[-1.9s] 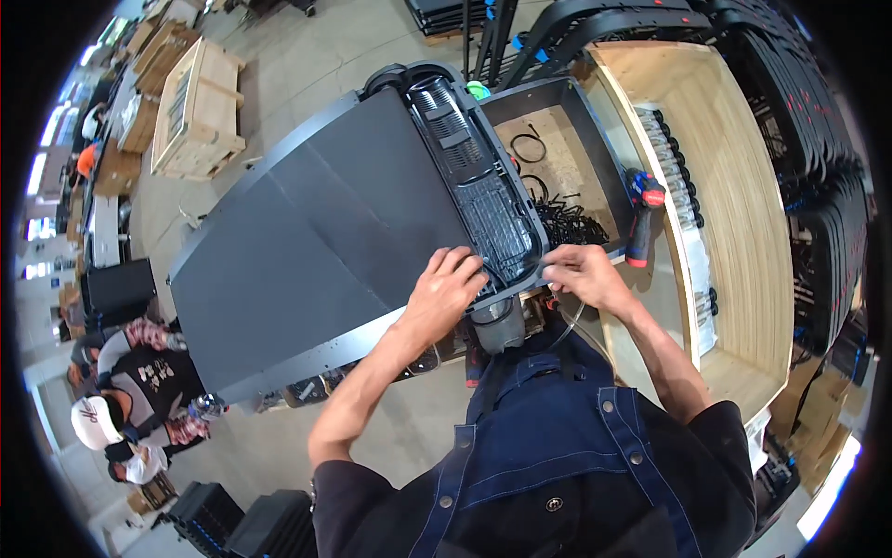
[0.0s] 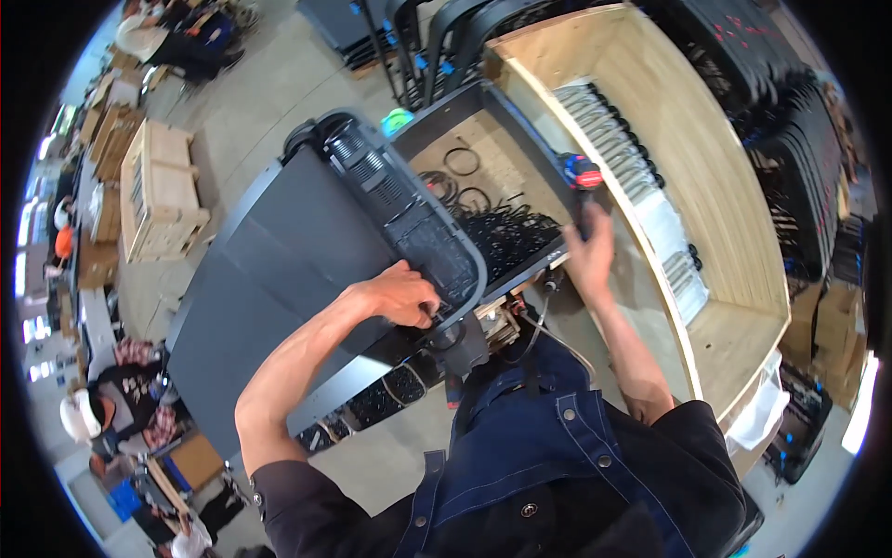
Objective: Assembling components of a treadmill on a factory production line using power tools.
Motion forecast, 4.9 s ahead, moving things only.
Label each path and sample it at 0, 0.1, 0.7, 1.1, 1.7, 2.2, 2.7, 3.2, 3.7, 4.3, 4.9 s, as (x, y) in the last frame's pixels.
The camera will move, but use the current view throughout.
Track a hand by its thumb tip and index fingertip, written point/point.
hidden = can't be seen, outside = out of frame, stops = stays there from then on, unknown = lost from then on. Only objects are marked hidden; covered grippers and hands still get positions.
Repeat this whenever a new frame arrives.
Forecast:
blue and red drill with long bit: (581, 181) (590, 178) (581, 282) (573, 278) (567, 254) (551, 244) (550, 243) (601, 196) (584, 190) stops
left hand: (425, 325)/(425, 318) (429, 322)/(429, 315) (428, 323)/(425, 321) (426, 327)/(423, 323) (425, 331)/(425, 322) (429, 330)/(437, 303) (379, 329)/(352, 319) (372, 329)/(355, 315) (372, 329)/(358, 315) (258, 400)/(248, 391) (266, 403)/(252, 395)
right hand: (560, 238)/(576, 218) (582, 210)/(602, 195) (578, 316)/(572, 286) (572, 313)/(560, 288) (568, 290)/(564, 276) (563, 282)/(553, 268) (562, 282)/(544, 266) (585, 215)/(589, 199) (589, 218)/(600, 198) (420, 339)/(422, 326) (433, 323)/(435, 318)

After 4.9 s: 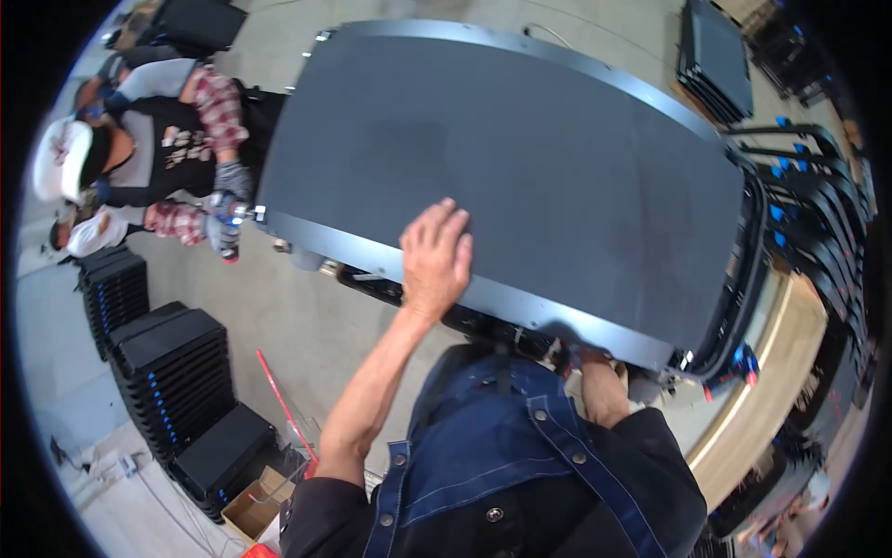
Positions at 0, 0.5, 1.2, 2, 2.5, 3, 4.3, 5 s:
black treadmill base with motor cover: (509, 188) (509, 188) (529, 218) (689, 118) (633, 198) (599, 193) (603, 210) (603, 210)
blue and red drill with short bit: (576, 377) (576, 377) (576, 377) (576, 377) (576, 377) (576, 377) (584, 387) (631, 401)
left hand: (463, 239)/(460, 214) (481, 237)/(472, 210) (388, 312)/(424, 305) unknown
right hand: (602, 324)/(600, 318) (597, 316)/(585, 312) (613, 343)/(606, 326) (625, 233)/(624, 215) (602, 340)/(599, 325) (546, 360)/(541, 363) (581, 408)/(596, 378) (606, 421)/(612, 396)

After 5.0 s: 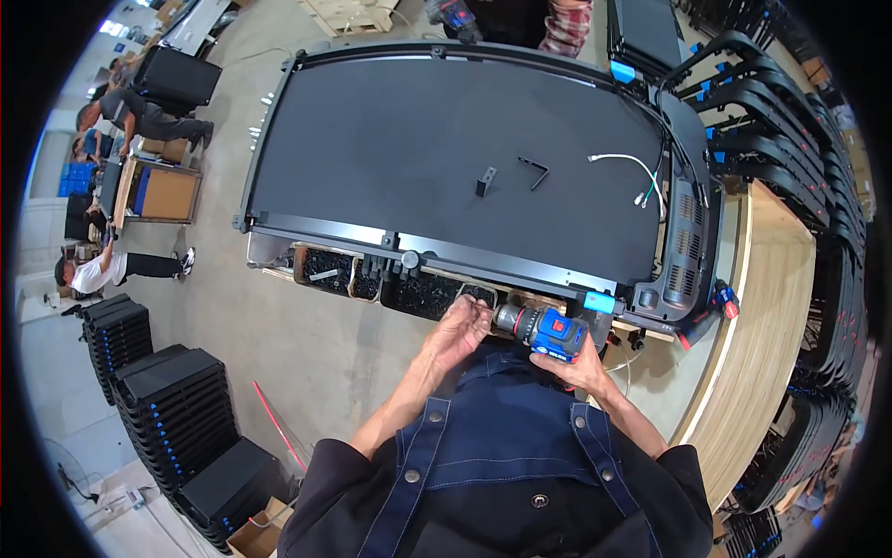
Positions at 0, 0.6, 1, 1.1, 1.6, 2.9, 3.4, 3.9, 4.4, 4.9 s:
blue and red drill with short bit: (549, 332) (551, 339) (585, 321) (602, 327) (651, 340) (627, 292) (616, 293) (601, 283) (604, 304) (586, 361)
small black L-shaped bracket: (485, 181) (485, 181) (485, 181) (472, 168) (529, 243) hidden hidden hidden (567, 273) (567, 273)
left hand: (462, 300)/(469, 301) (470, 273)/(473, 278) (492, 187)/(475, 179) (486, 185)/(475, 183) (526, 246)/(522, 236) (562, 262)/(564, 256) (566, 262)/(565, 258) (572, 266)/(570, 262) (497, 321)/(497, 313) (477, 316)/(476, 311)
right hand: (533, 363)/(539, 338) (529, 350)/(538, 322) (550, 333)/(564, 318) (563, 335)/(576, 322) (613, 343)/(628, 325) (634, 328)/(639, 315) (631, 328)/(630, 307) (622, 313)/(623, 297) (639, 332)/(621, 289) (603, 378)/(596, 351)

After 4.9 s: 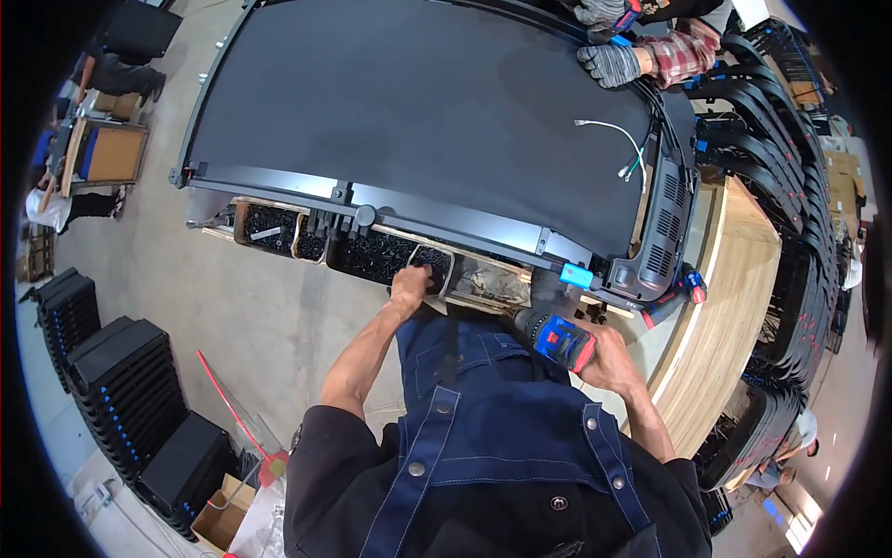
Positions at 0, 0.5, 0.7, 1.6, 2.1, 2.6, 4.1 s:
blue and red drill with short bit: (559, 340) (546, 324) (548, 319) (610, 290) (595, 279) (579, 285) hidden
left hand: (429, 281)/(427, 276) (448, 277)/(458, 272) (458, 284)/(472, 283) (548, 271)/(565, 284) (546, 272)/(562, 289) (462, 282)/(466, 277) (375, 242)/(379, 212)
right hand: (572, 357)/(565, 327) (537, 355)/(539, 325) (534, 355)/(535, 323) (601, 322)/(608, 296) (607, 304)/(608, 281) (610, 310)/(591, 267) (459, 262)/(472, 250)

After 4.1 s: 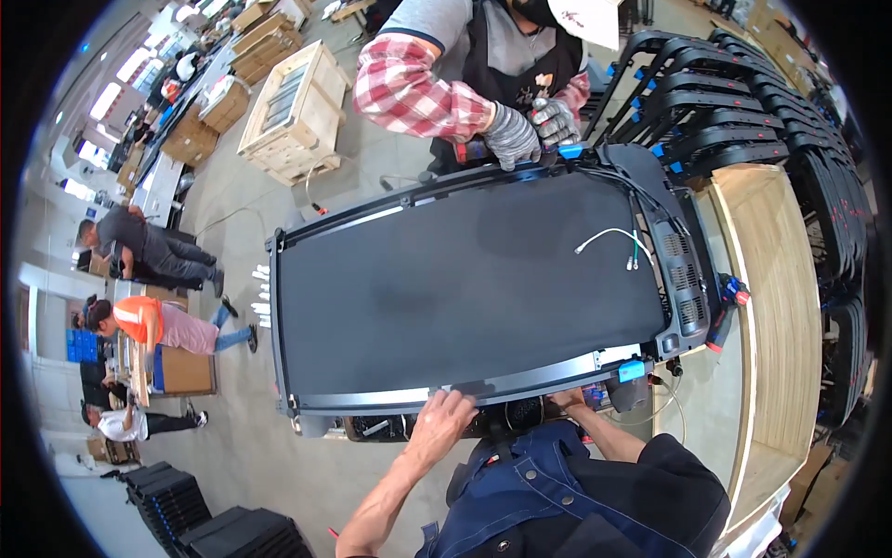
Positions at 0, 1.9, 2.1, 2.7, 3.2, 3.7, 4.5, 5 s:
black treadmill base with motor cover: (481, 293) (218, 429) (215, 419) (203, 388) (186, 392) (179, 379) (178, 371) (178, 371)
left hand: (476, 417)/(471, 396) (172, 532)/(146, 514) (150, 492)/(134, 466) (185, 432)/(187, 426) (165, 429)/(168, 426) (164, 418)/(165, 414) (198, 413)/(206, 414) (235, 416)/(236, 418)
right hand: (546, 389)/(552, 374) (261, 433)/(271, 441) (227, 412)/(236, 422) (166, 355)/(172, 366) (163, 339)/(168, 352) (162, 324)/(166, 334) (240, 422)/(245, 425) (282, 484)/(284, 487)

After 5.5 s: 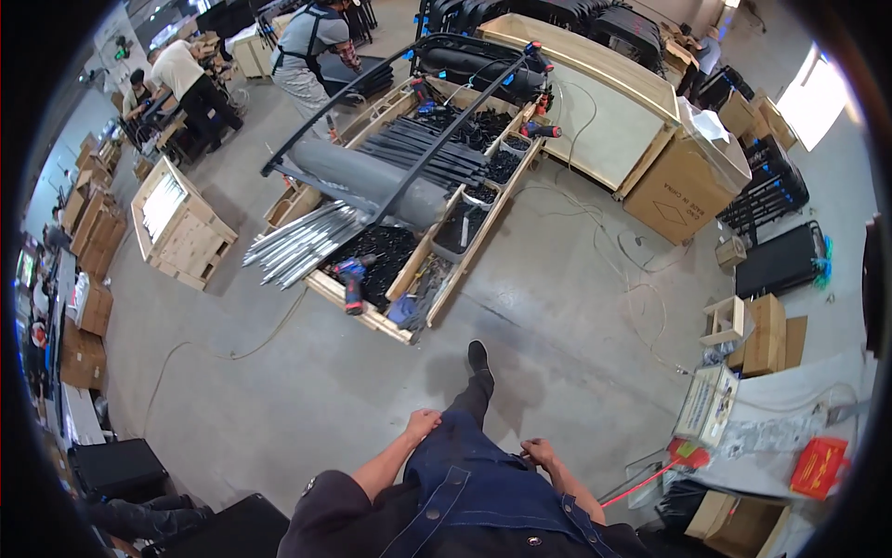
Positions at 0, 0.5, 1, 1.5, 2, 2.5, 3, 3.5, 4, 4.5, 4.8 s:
long black support bar: hidden hidden (456, 200) (471, 151) (523, 143) (552, 148) (513, 82) (435, 77) (420, 102) (425, 103) (434, 107)
running deck board with black belt: hidden hidden hidden outside outside outside outside (413, 40) (395, 66) (426, 5) outside
left hand: (440, 410)/(442, 413) (481, 214)/(485, 217) (465, 207)/(469, 213) (502, 169)/(508, 173) (496, 178)/(497, 186) (443, 158)/(446, 164) (460, 89)/(436, 88) (439, 120)/(435, 129) (441, 134)/(440, 145) (354, 75)/(353, 94) (353, 90)/(358, 99)
right hand: (525, 440)/(525, 440) (601, 326)/(599, 332) (599, 213)/(598, 220) (489, 164)/(488, 176) (558, 159)/(563, 166) (589, 167)/(593, 176) (572, 115)/(565, 117) (450, 93)/(439, 92) (420, 110)/(410, 107) (423, 115)/(413, 111) (447, 75)/(436, 80)

